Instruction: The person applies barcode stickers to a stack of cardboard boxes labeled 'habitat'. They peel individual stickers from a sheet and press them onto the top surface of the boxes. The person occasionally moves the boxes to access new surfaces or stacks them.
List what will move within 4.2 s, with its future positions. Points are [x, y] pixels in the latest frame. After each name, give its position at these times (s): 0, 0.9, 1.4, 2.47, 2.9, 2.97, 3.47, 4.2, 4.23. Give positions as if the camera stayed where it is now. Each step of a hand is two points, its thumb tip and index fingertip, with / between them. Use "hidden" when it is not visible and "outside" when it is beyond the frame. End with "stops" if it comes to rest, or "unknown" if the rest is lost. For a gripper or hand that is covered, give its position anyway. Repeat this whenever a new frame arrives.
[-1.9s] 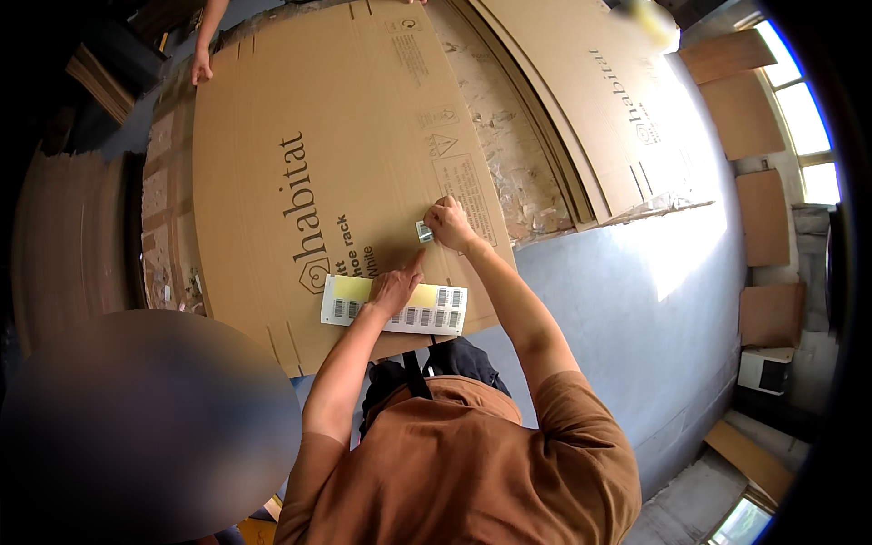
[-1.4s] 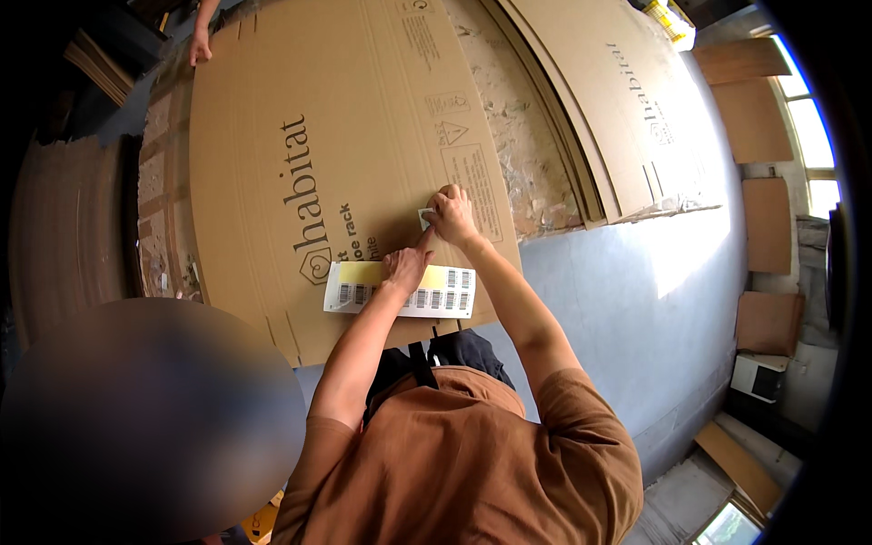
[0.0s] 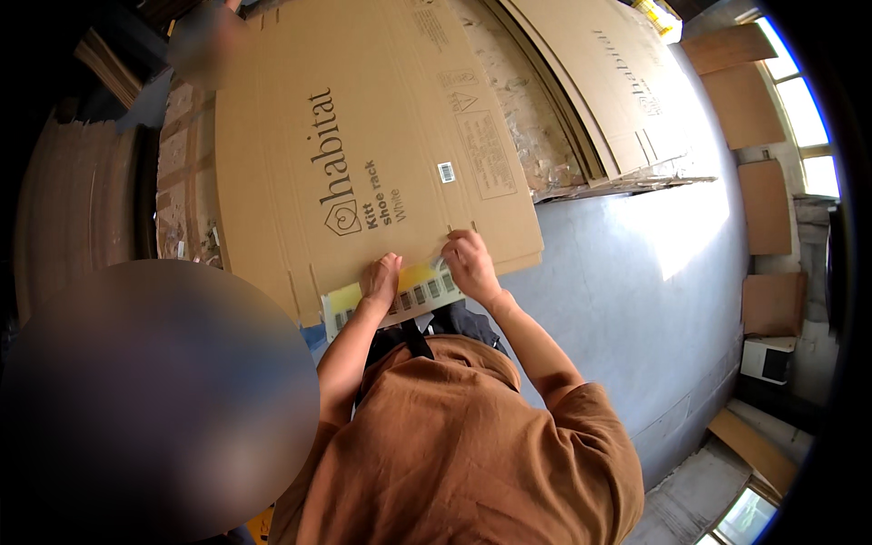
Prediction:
yellow backing sheet of barcode stickers: [391, 298] [379, 310] [367, 282] [383, 283] [392, 279] [394, 274] [387, 236] [383, 256] [383, 256]
small white barcode sticker: [437, 260] [414, 251] [416, 251] hidden hidden hidden hidden hidden hidden
left hand: [400, 259]/[393, 264] [407, 273]/[406, 251] [410, 252]/[405, 249] [421, 236]/[408, 246] [427, 232]/[415, 243] [428, 230]/[416, 240] [435, 193]/[421, 202] [429, 203]/[418, 212] [429, 204]/[419, 213]
right hand: [449, 252]/[449, 250] [431, 237]/[445, 236] [428, 269]/[427, 259] [442, 254]/[436, 241] [452, 251]/[442, 239] [453, 247]/[444, 235] [450, 211]/[442, 202] [443, 219]/[438, 207] [443, 218]/[438, 207]

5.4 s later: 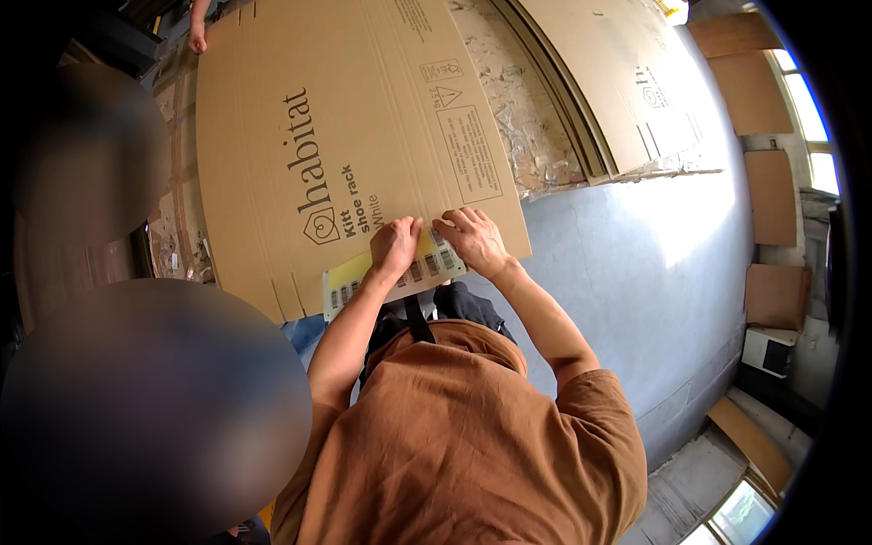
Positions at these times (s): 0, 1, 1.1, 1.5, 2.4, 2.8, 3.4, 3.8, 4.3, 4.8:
yellow backing sheet of barcode stickers: [392, 274] [393, 268] [393, 269] [395, 273] [387, 254] [389, 251] [376, 261] [394, 238] [404, 263] [429, 295]
small white barcode sticker: hidden [432, 228] [434, 234] [432, 214] [427, 175] stops
left hand: [421, 220]/[410, 233] [423, 222]/[413, 232] [423, 220]/[412, 232] [421, 219]/[410, 233] [439, 221]/[433, 191] [444, 212]/[433, 181] [403, 207]/[399, 198] [320, 244]/[305, 239] [352, 284]/[346, 257] [384, 280]/[388, 273]
right hand: [452, 239]/[438, 224] [444, 233]/[439, 224] [441, 236]/[433, 223] [444, 240]/[431, 226] [430, 166]/[426, 168] [425, 171]/[422, 168] [432, 201]/[438, 167] [452, 238]/[447, 210] [473, 260]/[469, 237] [468, 288]/[468, 266]

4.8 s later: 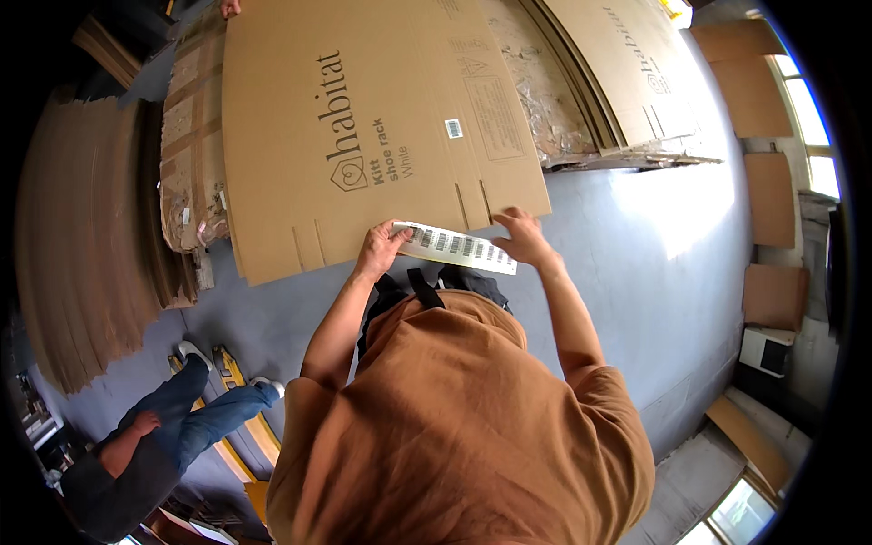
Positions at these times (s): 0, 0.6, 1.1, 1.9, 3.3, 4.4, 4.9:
yellow backing sheet of barcode stickers: [454, 247] [445, 263] [442, 259] [461, 260] [492, 216] [427, 260] [423, 254]
small white barcode sticker: hidden [433, 211] [420, 212] [487, 161] hidden hidden hidden
small white barcode sticker: hidden hidden hidden [426, 260] [458, 74] [432, 105] [432, 105]
left hand: [410, 229]/[413, 224] [404, 232]/[398, 238] [421, 239]/[415, 234] [418, 240]/[416, 236] [458, 180]/[450, 181] [400, 248]/[395, 245] [408, 240]/[403, 235]
right hand: [491, 243]/[491, 223] [441, 216]/[444, 215] [427, 210]/[432, 213] [439, 256]/[441, 244] [454, 128]/[450, 130] [419, 208]/[429, 196] [419, 206]/[427, 194]

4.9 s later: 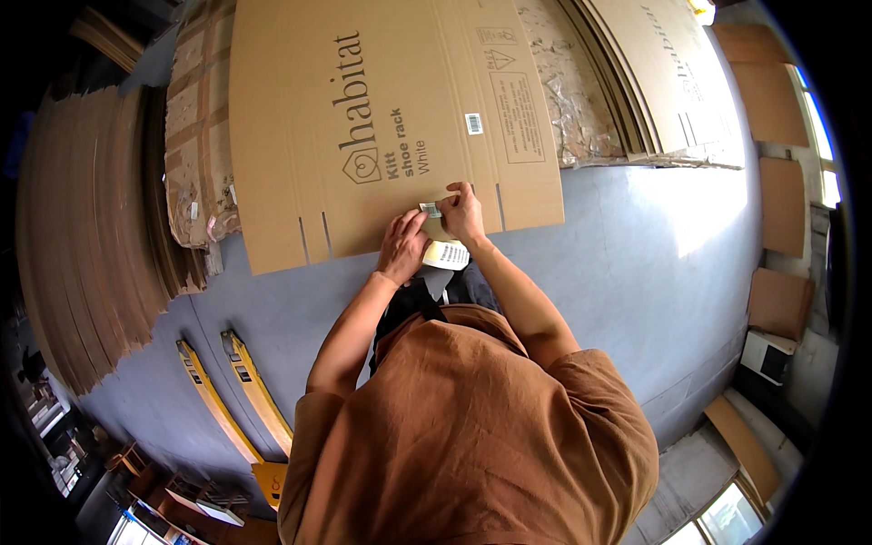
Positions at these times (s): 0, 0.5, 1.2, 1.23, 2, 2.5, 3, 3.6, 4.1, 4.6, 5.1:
yellow backing sheet of barcode stickers: [444, 255] [434, 257] [351, 320] [346, 319] [256, 377] [144, 374] [119, 357] [129, 376] [127, 353] [128, 361] [110, 355]
small white barcode sticker: [431, 210] [427, 209] [460, 200] [460, 200] hidden hidden hidden hidden hidden hidden hidden
bundle of plain flattened cardboard boxes: [45, 225] [45, 225] [45, 225] [45, 225] [45, 225] [45, 225] [73, 225] [83, 237] [74, 215] [86, 214] [76, 208]
left hand: [430, 240]/[425, 235] [421, 240]/[419, 235] [336, 318]/[331, 307] [331, 324]/[327, 314] [213, 383]/[227, 378] [137, 406]/[127, 392] [89, 387]/[101, 365] [84, 375]/[97, 369] [84, 343]/[98, 330] [81, 336]/[105, 323] [64, 345]/[84, 335]
right hand: [440, 202]/[449, 189] [435, 206]/[448, 191] [391, 217]/[396, 211] [379, 224]/[381, 218] [162, 312]/[168, 301] [71, 340]/[82, 317] [63, 348]/[74, 314] [84, 342]/[100, 319] [70, 302]/[87, 290] [45, 278]/[58, 267] [52, 315]/[52, 293]

